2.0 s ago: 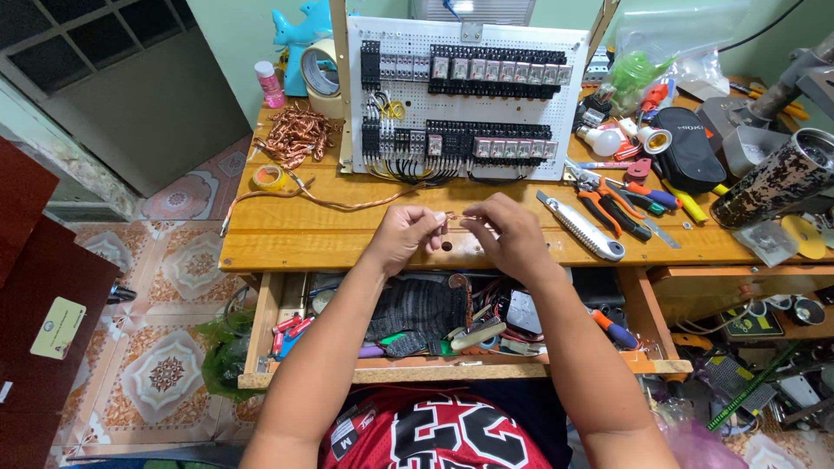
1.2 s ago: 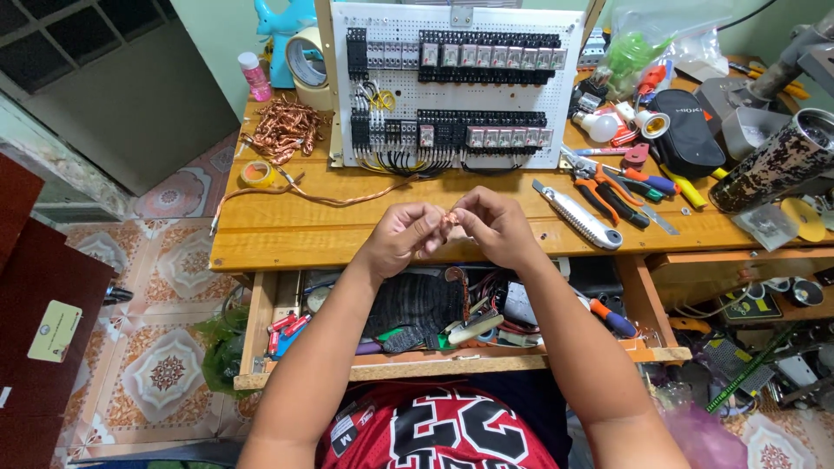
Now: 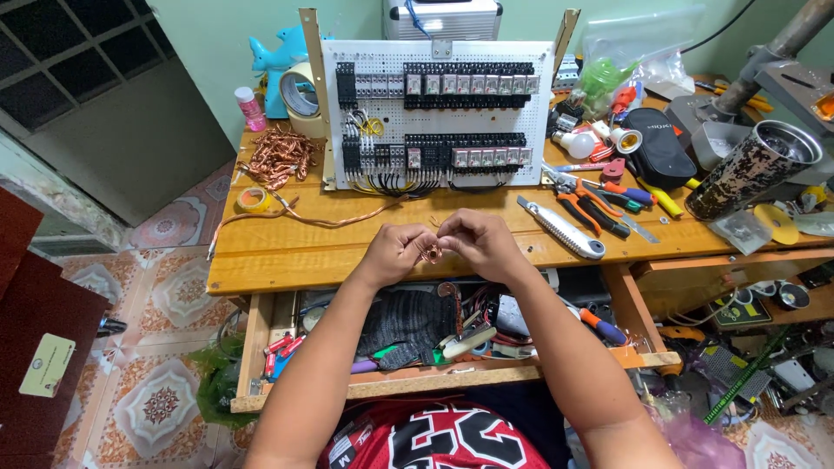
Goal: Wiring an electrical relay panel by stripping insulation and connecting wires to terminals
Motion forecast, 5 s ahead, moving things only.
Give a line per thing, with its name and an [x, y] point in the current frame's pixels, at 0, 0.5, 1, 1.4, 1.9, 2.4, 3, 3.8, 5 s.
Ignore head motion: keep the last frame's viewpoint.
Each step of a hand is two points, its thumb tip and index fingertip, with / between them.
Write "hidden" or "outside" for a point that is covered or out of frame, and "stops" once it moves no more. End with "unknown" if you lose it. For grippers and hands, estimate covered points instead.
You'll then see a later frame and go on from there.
small bare copper wire bundle: [434, 249] [425, 231] [422, 224] [440, 248] [434, 236] [429, 222] [429, 227] [434, 239] [451, 245]
left hand: [437, 232]/[435, 254] [412, 208]/[423, 230] [417, 207]/[414, 217] [446, 232]/[443, 241] [431, 225]/[436, 225] [425, 221]/[422, 220] [430, 223]/[426, 224] [429, 234]/[439, 228] [447, 237]/[453, 231]
right hand: [437, 241]/[440, 237] [435, 231]/[434, 230] [429, 244]/[430, 242] [452, 220]/[445, 222] [448, 214]/[448, 212] [435, 230]/[433, 226] [438, 246]/[440, 244] [442, 245]/[443, 245] [452, 226]/[456, 229]

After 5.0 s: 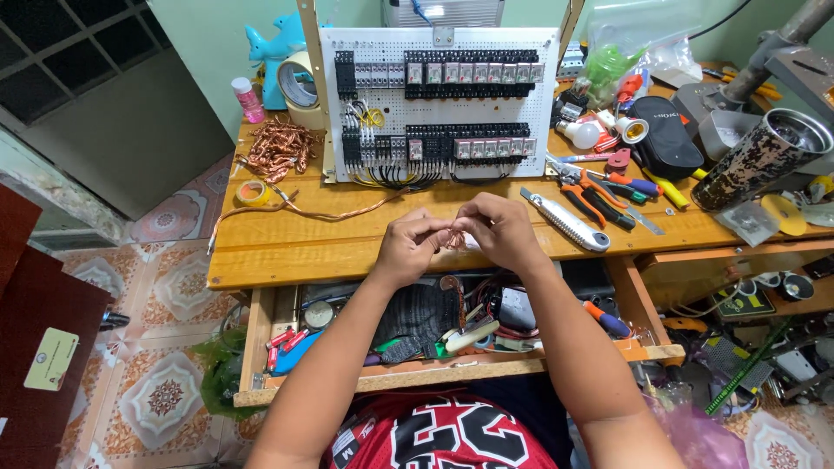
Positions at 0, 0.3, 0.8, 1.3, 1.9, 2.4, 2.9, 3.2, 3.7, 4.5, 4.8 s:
small bare copper wire bundle: [453, 238] [453, 241] [439, 223] [441, 218] [431, 218] [430, 216] [433, 217] [438, 225] [446, 212] [433, 216] [420, 220]
left hand: [450, 230]/[455, 224] [452, 234]/[453, 227] [430, 214]/[433, 210] [441, 221]/[437, 204] [431, 216]/[433, 208] [428, 213]/[426, 209] [434, 213]/[433, 211] [431, 218]/[437, 222] [422, 225]/[441, 205] [436, 217]/[433, 204] [425, 221]/[419, 208]
right hand: [454, 219]/[458, 222] [453, 220]/[457, 226] [448, 214]/[443, 218] [446, 212]/[440, 210] [435, 223]/[425, 221] [438, 214]/[429, 225] [439, 212]/[434, 234] [443, 212]/[439, 230] [438, 219]/[435, 206] [433, 231]/[427, 205] [426, 247]/[421, 210]

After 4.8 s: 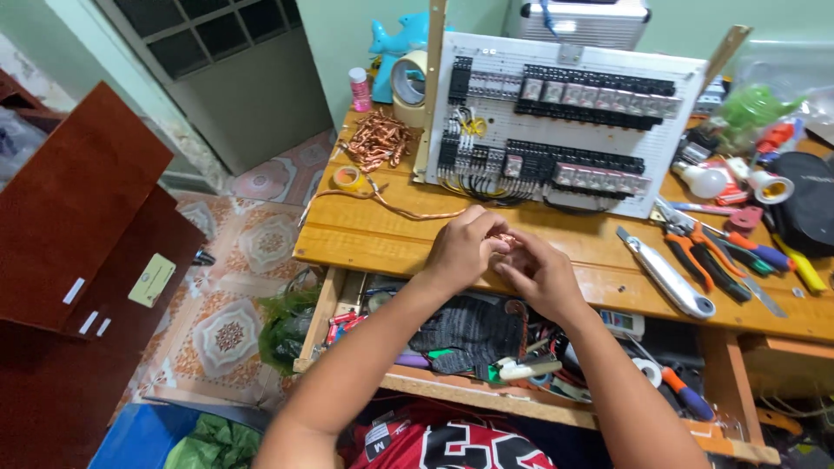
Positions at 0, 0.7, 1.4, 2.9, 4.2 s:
small bare copper wire bundle: [502, 242] [385, 120] hidden hidden hidden
left hand: [507, 245]/[504, 230] [392, 109]/[387, 110] [256, 143]/[252, 144] [342, 336]/[342, 331] [116, 187]/[136, 191]
right hand: [501, 271]/[506, 233] [506, 260]/[502, 240] [555, 229]/[556, 222] [622, 366]/[626, 360] [621, 376]/[621, 370]

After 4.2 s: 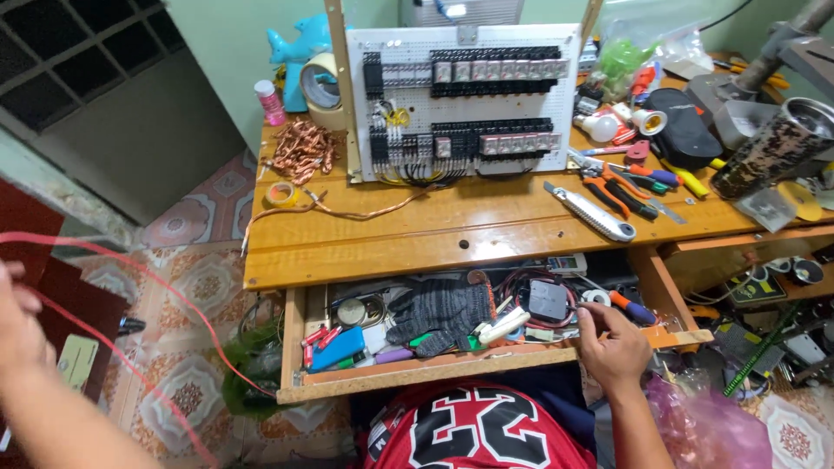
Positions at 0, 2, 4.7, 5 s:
blue insulated wire: hidden hidden [414, 365] [496, 288]
left hand: outside/[27, 268] [295, 424]/[297, 421] unknown
right hand: [585, 310]/[583, 305] [634, 290]/[637, 288] [655, 276]/[653, 278] [567, 194]/[572, 195]

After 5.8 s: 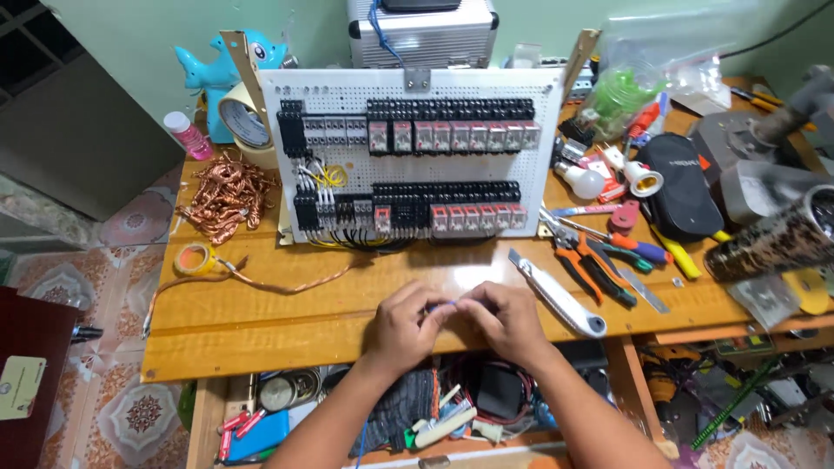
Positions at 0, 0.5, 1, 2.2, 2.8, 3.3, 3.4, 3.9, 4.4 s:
white utility knife: [558, 296] [558, 296] [558, 296] [558, 296] [530, 301] [472, 347] [472, 349] [466, 347] [466, 353]
blue insulated wire: [364, 436] [359, 444] [355, 451] [357, 435] [359, 422] [374, 415] [376, 415] [366, 428] [453, 317]
left hand: [454, 307]/[451, 302] [451, 307]/[438, 308] [452, 307]/[437, 312] [415, 287]/[416, 290] [408, 285]/[412, 283] [431, 293]/[437, 290] [432, 298]/[440, 292] [442, 302]/[445, 296] [443, 322]/[445, 320]
right hand: [459, 301]/[461, 304] [460, 313]/[464, 317] [465, 296]/[476, 307] [568, 264]/[581, 251] [523, 299]/[528, 277] [460, 334]/[454, 300] [459, 335]/[454, 293] [452, 335]/[451, 305] [462, 332]/[445, 301]

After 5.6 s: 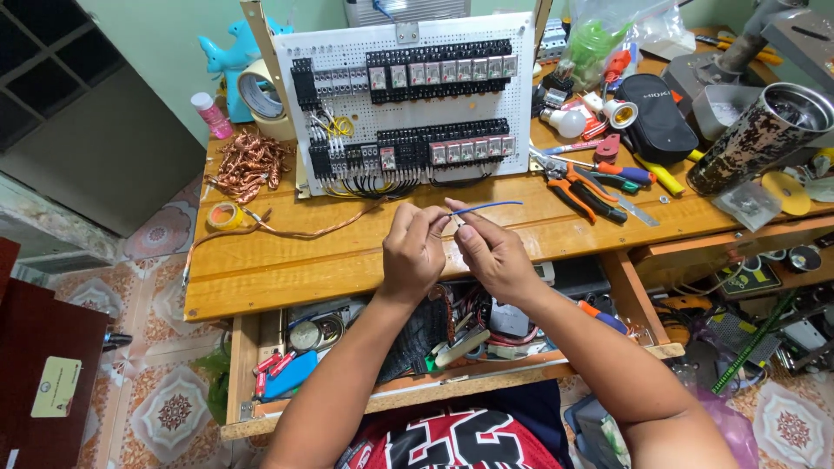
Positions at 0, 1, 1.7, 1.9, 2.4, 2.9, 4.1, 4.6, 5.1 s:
white utility knife: [467, 234] [467, 244] [463, 242] [465, 242] [459, 238] [462, 233] [475, 239] [485, 245] [516, 217]
blue insulated wire: [459, 212] [461, 215] [457, 219] [464, 219] [406, 327] [458, 215] [463, 222] [418, 316] [448, 217]
left hand: [445, 214]/[444, 214] [450, 221]/[448, 224] [443, 219]/[443, 234] [448, 226]/[445, 237] [439, 219]/[450, 235] [449, 222]/[448, 215] [449, 221]/[455, 231] [462, 233]/[465, 250] [442, 221]/[445, 221]
right hand: [466, 228]/[449, 204] [468, 231]/[446, 208] [462, 233]/[444, 209] [467, 234]/[444, 214] [456, 233]/[441, 213] [460, 225]/[448, 205] [468, 238]/[451, 211] [477, 247]/[457, 221] [498, 224]/[498, 202]

